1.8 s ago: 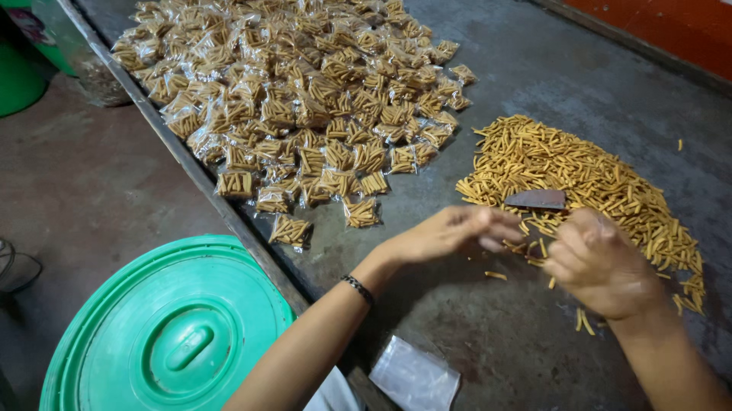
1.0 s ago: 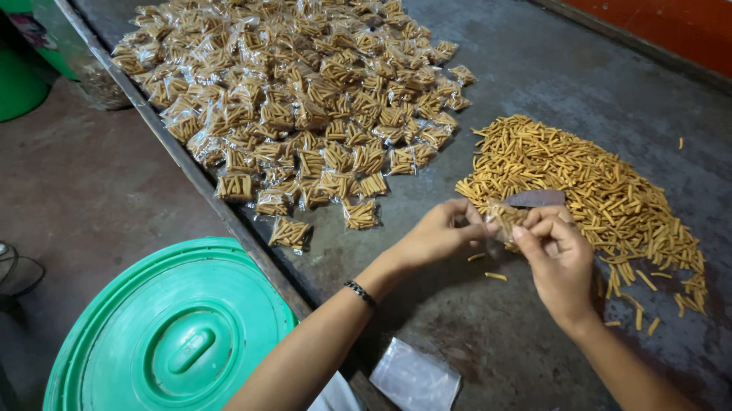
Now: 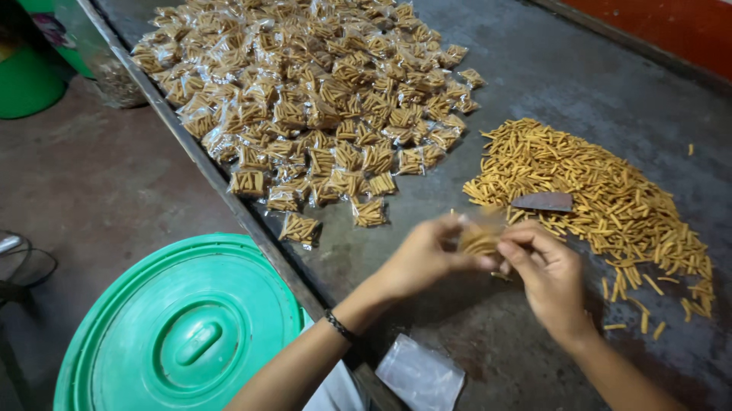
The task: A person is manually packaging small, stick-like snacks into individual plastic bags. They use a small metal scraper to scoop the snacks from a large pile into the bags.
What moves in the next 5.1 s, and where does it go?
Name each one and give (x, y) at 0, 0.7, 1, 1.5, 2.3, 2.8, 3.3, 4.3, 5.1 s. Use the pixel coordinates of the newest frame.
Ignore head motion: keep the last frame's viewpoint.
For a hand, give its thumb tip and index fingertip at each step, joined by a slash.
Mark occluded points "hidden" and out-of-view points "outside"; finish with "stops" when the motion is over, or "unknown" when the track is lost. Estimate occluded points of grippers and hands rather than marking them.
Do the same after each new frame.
small metal scraper: (543, 202) (543, 202) (543, 202) (543, 202) (543, 202) (543, 202) (543, 202) (540, 209) (518, 193)
small clear snack bag: (480, 236) (473, 265) (474, 267) (481, 270) (480, 273) (491, 245) (422, 219) (327, 221) (327, 221)
small clear snack bag: hidden hidden hidden hidden hidden hidden hidden (432, 335) (439, 304)
left hand: (491, 267)/(484, 243) (485, 293)/(482, 261) (486, 293)/(484, 253) (487, 293)/(493, 246) (480, 259)/(473, 257) (479, 250)/(459, 247) (408, 212)/(428, 221) (444, 316)/(444, 293) (446, 285)/(442, 295)
right hand: (503, 244)/(501, 250) (488, 258)/(488, 258) (487, 261)/(487, 254) (493, 262)/(493, 232) (494, 264)/(493, 265) (505, 254)/(518, 272) (489, 262)/(479, 269) (563, 215)/(561, 209) (533, 208)/(535, 204)

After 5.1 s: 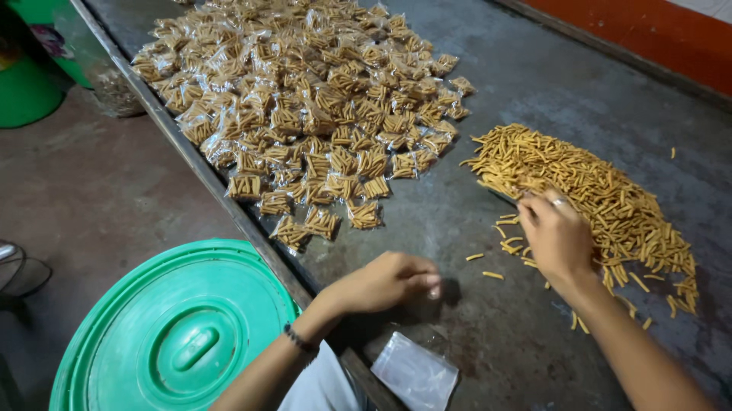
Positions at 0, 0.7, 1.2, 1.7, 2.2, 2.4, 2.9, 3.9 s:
small metal scraper: (507, 194) (519, 206) (520, 208) (498, 222) (525, 204) (507, 216) (525, 204) (507, 216)
small clear snack bag: (432, 300) (450, 233) (474, 219) (477, 229) (471, 212) (474, 229) (465, 223) (469, 236)
left hand: (439, 282)/(434, 293) (459, 233)/(458, 218) (466, 219)/(458, 233) (472, 227)/(467, 234) (463, 212)/(456, 224) (469, 221)/(466, 229) (464, 218)/(463, 206) (479, 236)/(480, 235)
right hand: (523, 209)/(524, 205) (534, 217)/(533, 214) (540, 214)/(539, 210) (517, 230)/(515, 224) (542, 209)/(547, 207) (525, 224)/(526, 219) (545, 210)/(547, 206) (524, 222)/(522, 216)

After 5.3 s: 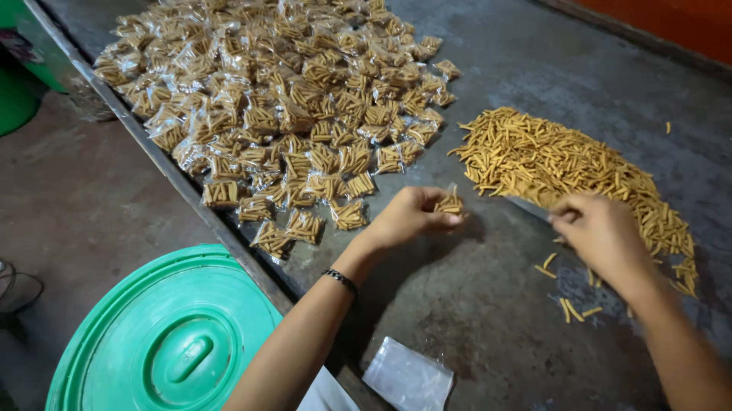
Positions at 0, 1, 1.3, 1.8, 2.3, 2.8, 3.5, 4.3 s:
small metal scraper: (532, 209) (528, 190) (527, 215) hidden hidden hidden hidden (515, 211)
small clear snack bag: (450, 204) (459, 233) (464, 239) (478, 236) (483, 251) (485, 250) (478, 257) (480, 241)
left hand: (459, 223)/(462, 211) (470, 249)/(468, 244) (473, 255)/(468, 250) (482, 261)/(483, 255) (492, 263)/(494, 266) (491, 271)/(496, 261) (490, 268)/(484, 268) (489, 261)/(487, 251)
right hand: (555, 223)/(551, 221) (549, 202)/(548, 194) (535, 215)/(529, 208) (503, 236)/(486, 217) (490, 236)/(486, 235) (504, 234)/(499, 222) (493, 246)/(485, 241) (500, 232)/(496, 241)

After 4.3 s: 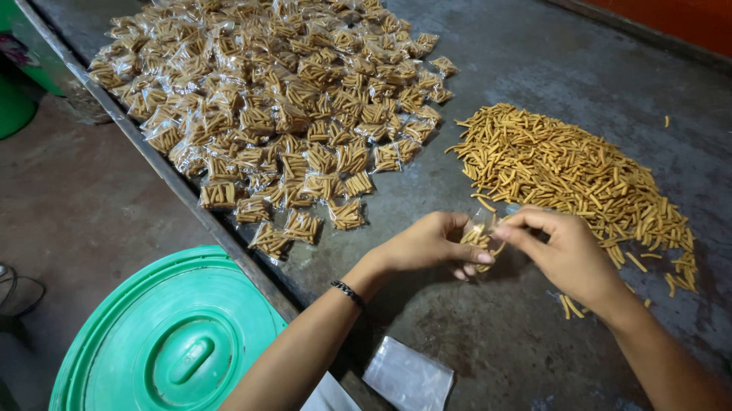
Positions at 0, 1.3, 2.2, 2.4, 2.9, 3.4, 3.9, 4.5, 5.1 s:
small clear snack bag: (479, 241) (480, 238) (485, 244) (491, 242) (487, 237) (498, 257) (484, 218) (508, 225) (330, 164)
left hand: (488, 261)/(487, 251) (489, 251)/(497, 250) (487, 244)/(496, 244) (489, 241)/(484, 250) (489, 252)/(486, 237) (469, 210)/(493, 206) (476, 217)/(466, 217) (495, 243)/(502, 219) (322, 153)/(318, 169)
right hand: (499, 232)/(495, 241) (495, 236)/(492, 230) (516, 220)/(500, 225) (500, 237)/(493, 207) (496, 235)/(493, 234) (509, 237)/(509, 239) (495, 229)/(499, 230) (512, 212)/(525, 224) (568, 183)/(568, 193)

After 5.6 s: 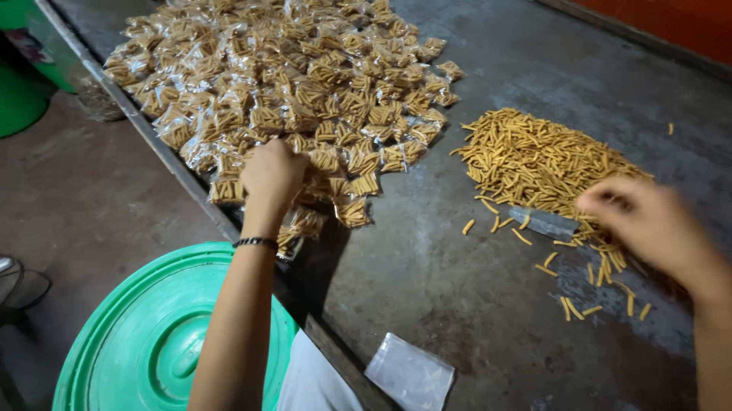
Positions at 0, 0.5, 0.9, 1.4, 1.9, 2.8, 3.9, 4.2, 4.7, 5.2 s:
small metal scraper: (544, 223) (586, 230) (578, 234) (569, 238) (561, 242) (579, 352) (552, 336) (556, 203) (522, 184) (498, 200)
small clear snack bag: hidden (429, 356) (430, 328) (427, 325) (426, 314) (428, 315) (428, 318) (426, 314) (451, 228) (443, 217)
left hand: (299, 162)/(288, 171) (430, 358)/(430, 346) (420, 317)/(429, 319) (423, 303)/(419, 314) (423, 301)/(421, 313) (419, 299)/(422, 309) (418, 302)/(417, 312) (413, 301)/(421, 309) (456, 213)/(438, 228) (440, 208)/(431, 220)
right hand: (579, 204)/(578, 204) (598, 232)/(595, 240) (607, 310)/(601, 320) (616, 222)/(611, 228) (599, 248)/(596, 257) (609, 337)/(609, 346) (579, 358)/(576, 357) (575, 211)/(581, 216) (542, 195)/(545, 193) (516, 211)/(516, 210)

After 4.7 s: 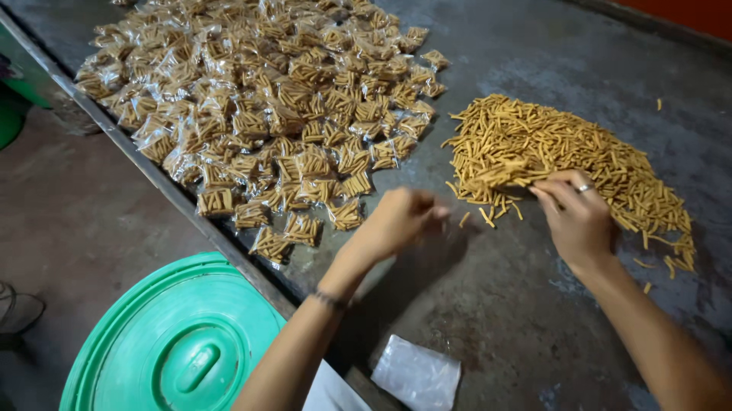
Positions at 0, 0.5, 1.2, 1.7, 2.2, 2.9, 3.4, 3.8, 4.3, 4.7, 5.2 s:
small metal scraper: (515, 180) (492, 200) (495, 199) (487, 209) (494, 200) (462, 239) (477, 229) (480, 219) (506, 184) stops
small clear snack bag: (446, 228) (437, 217) (439, 223) (437, 227) (438, 223) (436, 249) (456, 247) (456, 241) (463, 243) (458, 257) (456, 259)
left hand: (449, 212)/(432, 229) (433, 208)/(425, 221) (442, 223)/(435, 225) (444, 221)/(431, 219) (445, 213)/(436, 221) (451, 228)/(454, 218) (455, 247)/(456, 243) (457, 270)/(456, 256) (469, 269)/(466, 267) (470, 268)/(471, 263) (467, 260)/(468, 264)
right hand: (535, 188)/(538, 185) (510, 206)/(510, 204) (516, 204)/(517, 203) (503, 216)/(501, 212) (512, 207)/(515, 203) (471, 246)/(473, 231) (496, 233)/(496, 223) (505, 233)/(492, 224) (503, 216)/(496, 198) (494, 211)/(486, 208) (475, 236)/(466, 235)

